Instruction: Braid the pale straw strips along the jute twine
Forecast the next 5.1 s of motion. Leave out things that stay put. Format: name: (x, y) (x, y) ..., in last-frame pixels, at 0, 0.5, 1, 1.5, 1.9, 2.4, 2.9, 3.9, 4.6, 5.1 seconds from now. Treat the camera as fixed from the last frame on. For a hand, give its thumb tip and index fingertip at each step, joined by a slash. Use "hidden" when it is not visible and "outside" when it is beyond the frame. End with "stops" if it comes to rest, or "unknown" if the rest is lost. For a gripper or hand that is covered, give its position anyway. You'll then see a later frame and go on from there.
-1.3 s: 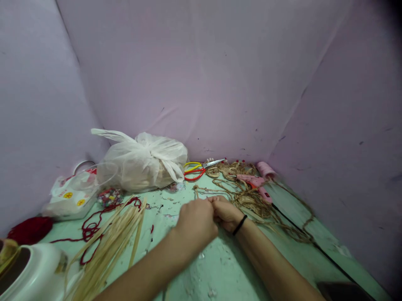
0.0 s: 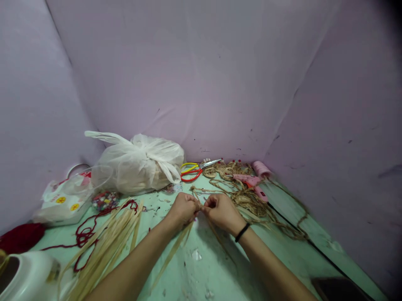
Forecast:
left hand: (199, 208)/(199, 210) (197, 208)/(196, 212) (197, 206)/(196, 209) (197, 211)/(195, 214) (195, 217)/(193, 222) (198, 220)/(197, 224) (195, 208)/(194, 216) (196, 214)/(190, 209) (196, 211)/(190, 212) (188, 215)/(187, 219)
right hand: (204, 209)/(204, 211) (200, 214)/(197, 216) (203, 206)/(201, 205) (199, 210)/(203, 213) (198, 211)/(201, 214) (199, 212)/(202, 212) (200, 212)/(200, 213) (203, 217)/(202, 222) (195, 210)/(197, 213) (196, 212)/(200, 217)

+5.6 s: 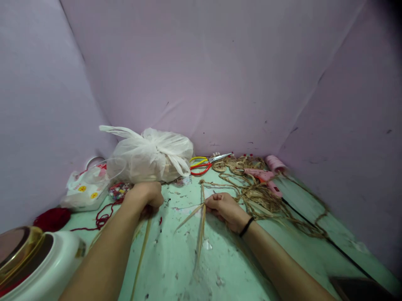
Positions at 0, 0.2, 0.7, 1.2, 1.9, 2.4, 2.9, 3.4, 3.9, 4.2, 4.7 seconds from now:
pale straw strip: (143, 251) (144, 247) (168, 224) (174, 221) (180, 252) (182, 250) (207, 250) (210, 250) (213, 251) (214, 251) (224, 255)
left hand: (153, 204)/(156, 199) (152, 198)/(156, 194) (189, 208)/(190, 211) (200, 205)/(192, 207) (202, 207)/(202, 211) (207, 205)/(202, 209) (217, 200)/(204, 205) (210, 203)/(200, 203) (209, 202)/(199, 204) (208, 201)/(200, 203) (206, 206)/(200, 204)

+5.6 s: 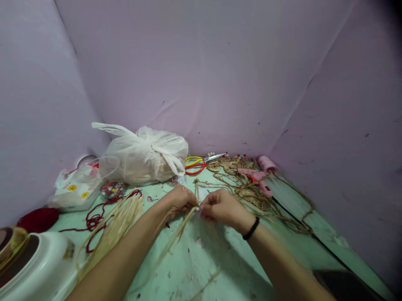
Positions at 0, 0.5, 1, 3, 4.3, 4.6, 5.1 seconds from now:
braid of pale straw strips: (198, 206) (199, 206) (199, 205) (206, 210) (198, 207) (197, 209) (196, 210)
left hand: (198, 204)/(192, 202) (199, 204)/(194, 205) (200, 205)/(193, 204) (198, 200)/(196, 203) (197, 207)/(193, 210) (197, 208)/(195, 211) (191, 215)/(188, 220)
right hand: (204, 209)/(202, 211) (212, 212)/(209, 212) (225, 236)/(229, 238) (200, 208)/(204, 208) (207, 201)/(206, 205) (200, 209)/(198, 211) (200, 212)/(201, 213)

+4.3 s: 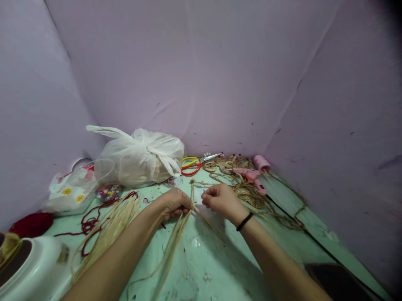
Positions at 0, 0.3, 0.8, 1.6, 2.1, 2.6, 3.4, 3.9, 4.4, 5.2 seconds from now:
left hand: (192, 207)/(188, 210) (192, 208)/(190, 211) (186, 215)/(183, 220) (193, 210)/(191, 214) (190, 215)/(186, 214) (192, 215)/(189, 216) (190, 209)/(184, 210) (186, 215)/(186, 219) (196, 224)/(196, 223) (188, 216)/(185, 217)
right hand: (202, 201)/(201, 205) (195, 209)/(193, 211) (195, 212)/(196, 213) (190, 211)/(192, 212) (196, 213)/(194, 215) (199, 219)/(199, 224) (201, 201)/(200, 204) (192, 213)/(197, 216) (194, 213)/(194, 213) (197, 216)/(195, 217)

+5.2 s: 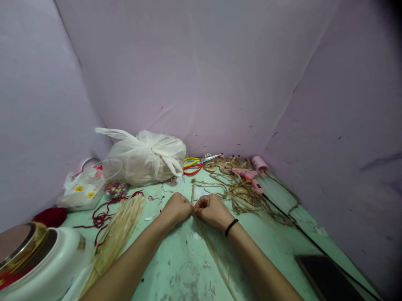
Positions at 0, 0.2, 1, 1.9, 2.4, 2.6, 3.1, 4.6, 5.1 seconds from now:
pale straw strip: hidden hidden hidden hidden (127, 233) (155, 240) (159, 241) (159, 248) (172, 251)
left hand: (190, 212)/(187, 213) (190, 212)/(188, 211) (190, 211)/(189, 212) (134, 199)/(135, 200) (143, 200)/(144, 202) (177, 215)/(178, 215) (181, 214)/(185, 211) (189, 212)/(191, 213) (188, 212)/(188, 215)
right hand: (198, 212)/(196, 213) (202, 215)/(199, 221) (193, 211)/(194, 215) (192, 210)/(194, 212) stops

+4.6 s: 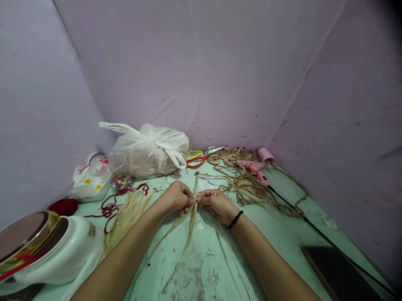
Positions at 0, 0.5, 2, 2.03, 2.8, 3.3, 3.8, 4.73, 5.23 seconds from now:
pale straw strip: (165, 237) (176, 239) hidden hidden hidden hidden hidden hidden hidden
left hand: (192, 203)/(195, 204) (192, 203)/(192, 206) (200, 202)/(195, 205) (200, 202)/(196, 205) (198, 206)/(192, 209) (196, 208)/(190, 209) (195, 213)/(195, 213) unknown
right hand: (196, 200)/(198, 201) (196, 201)/(198, 202) (202, 201)/(203, 205) (202, 202)/(203, 205) (202, 214)/(201, 217) (202, 198)/(203, 202) (197, 208)/(199, 214) (200, 208)/(205, 211) (197, 205)/(203, 210)

